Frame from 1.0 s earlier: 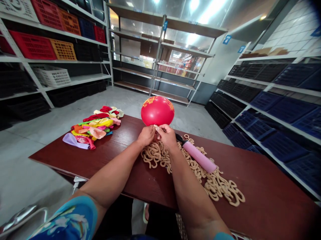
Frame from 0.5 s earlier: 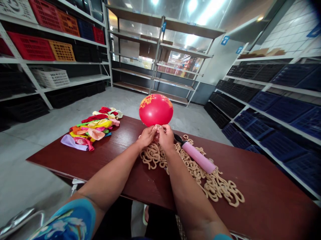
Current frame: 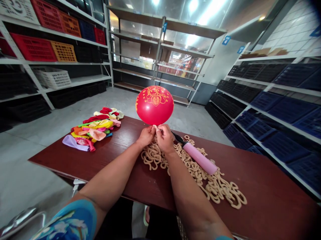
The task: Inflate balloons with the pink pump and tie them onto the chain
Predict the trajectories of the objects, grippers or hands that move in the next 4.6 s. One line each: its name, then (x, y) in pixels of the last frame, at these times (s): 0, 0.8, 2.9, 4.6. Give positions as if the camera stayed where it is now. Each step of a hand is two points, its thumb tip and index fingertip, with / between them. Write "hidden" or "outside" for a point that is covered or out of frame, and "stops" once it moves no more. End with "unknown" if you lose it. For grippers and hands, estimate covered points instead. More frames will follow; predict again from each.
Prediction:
short beige cord: (155, 127) (159, 129) (161, 131) hidden
left hand: (156, 127)/(157, 131) (158, 128)/(157, 133) (155, 131)/(156, 134) (101, 119)/(97, 120)
right hand: (158, 129)/(158, 130) (162, 127)/(161, 128) (166, 126)/(167, 128) (157, 129)/(158, 129)

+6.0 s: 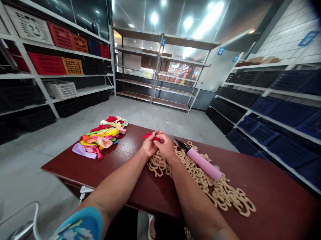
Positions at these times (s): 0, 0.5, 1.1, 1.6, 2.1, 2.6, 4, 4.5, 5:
plain red balloon: (151, 137) (140, 135) (139, 132) (138, 132) (136, 134) (143, 135) (123, 105) (128, 104) (132, 107)
pink hand pump: (202, 161) (191, 155) (167, 145) (168, 146) (167, 147) (166, 147) (168, 140) stops
left hand: (152, 132)/(157, 132) (145, 130)/(145, 128) (139, 130)/(138, 126) (141, 129)/(141, 126) (145, 131)/(143, 127) (143, 128)/(146, 128) (135, 104)/(137, 113) (143, 103)/(144, 114) (148, 107)/(148, 117)
right hand: (155, 141)/(155, 136) (192, 159)/(197, 155) (170, 151)/(171, 141) (171, 152)/(171, 142) (170, 153)/(170, 142) (168, 153)/(169, 143) (171, 149)/(175, 144) (170, 151)/(174, 145) (169, 150)/(173, 143)

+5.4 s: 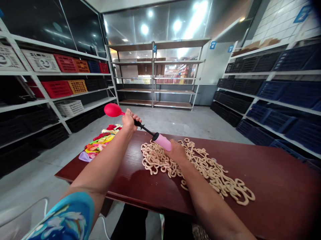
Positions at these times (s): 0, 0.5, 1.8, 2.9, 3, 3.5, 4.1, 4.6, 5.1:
plain red balloon: (113, 110) (124, 116) (107, 111) (107, 108) (113, 108) (112, 104) (123, 120) (107, 115) (120, 120)
left hand: (127, 107)/(130, 115) (139, 114)/(141, 122) (126, 108)/(130, 116) (129, 105)/(133, 115) (135, 108)/(138, 118) (133, 107)/(137, 115) (142, 115)/(146, 124) (129, 109)/(134, 118) (140, 114)/(144, 123)

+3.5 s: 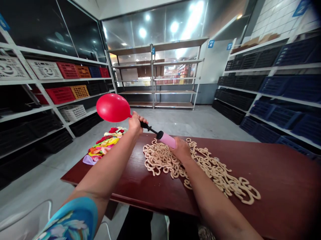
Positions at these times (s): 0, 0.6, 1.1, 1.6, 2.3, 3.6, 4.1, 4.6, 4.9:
plain red balloon: (113, 108) (125, 123) (109, 119) (122, 123) (124, 114) (112, 111) (113, 115) (112, 110) (111, 122)
left hand: (134, 110)/(138, 118) (143, 117)/(147, 126) (130, 112)/(135, 120) (141, 117)/(145, 125) (143, 116)/(146, 126) (135, 113)/(138, 121) (136, 115)/(139, 123) (134, 113)/(138, 121) (133, 115)/(137, 122)

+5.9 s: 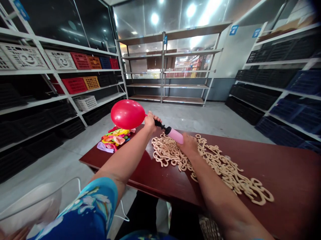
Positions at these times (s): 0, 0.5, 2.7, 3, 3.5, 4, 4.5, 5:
plain red balloon: (128, 114) (128, 115) (175, 114) (177, 112) (169, 112) (149, 113) (166, 115) (168, 118)
pink hand pump: (174, 134) (171, 135) (199, 151) stops
left hand: (149, 109)/(153, 117) (149, 112)/(152, 120) (167, 137)/(166, 139) (166, 134)/(167, 138) (157, 127)/(156, 130) (154, 125)/(155, 127) (160, 129)/(162, 131) (162, 131)/(163, 132)
right hand: (179, 141)/(182, 137) (176, 141)/(180, 136) (163, 133)/(162, 132) (165, 131)/(164, 132) (162, 139)/(164, 138) (166, 134)/(166, 137) (169, 128)/(169, 130) (169, 128)/(167, 128)

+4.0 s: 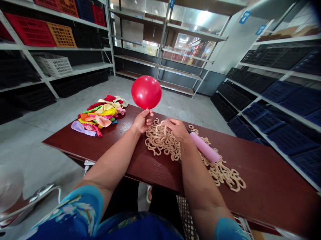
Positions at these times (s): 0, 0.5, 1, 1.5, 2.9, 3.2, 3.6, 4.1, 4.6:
plain red balloon: (146, 93) (167, 100) (168, 104) (168, 104) (185, 98) (180, 103) (170, 105) (167, 105) (165, 106)
short beige cord: (165, 125) (165, 121) (165, 119) (165, 115) (163, 123) (158, 122) (157, 119) (160, 119) (163, 120)
left hand: (150, 109)/(151, 112) (156, 115)/(158, 117) (159, 117)/(160, 119) (156, 115)/(156, 120) (162, 121)/(157, 123) (158, 118)/(155, 119) (157, 114)/(155, 120) (161, 119)/(161, 123) (162, 120)/(163, 126)
right hand: (164, 121)/(163, 125) (169, 116)/(168, 117) (170, 116)/(167, 115) (178, 111)/(173, 113) (158, 123)/(156, 123) (160, 122)/(160, 124) (161, 122)/(160, 122) (163, 122)/(162, 120) (165, 119)/(165, 121)

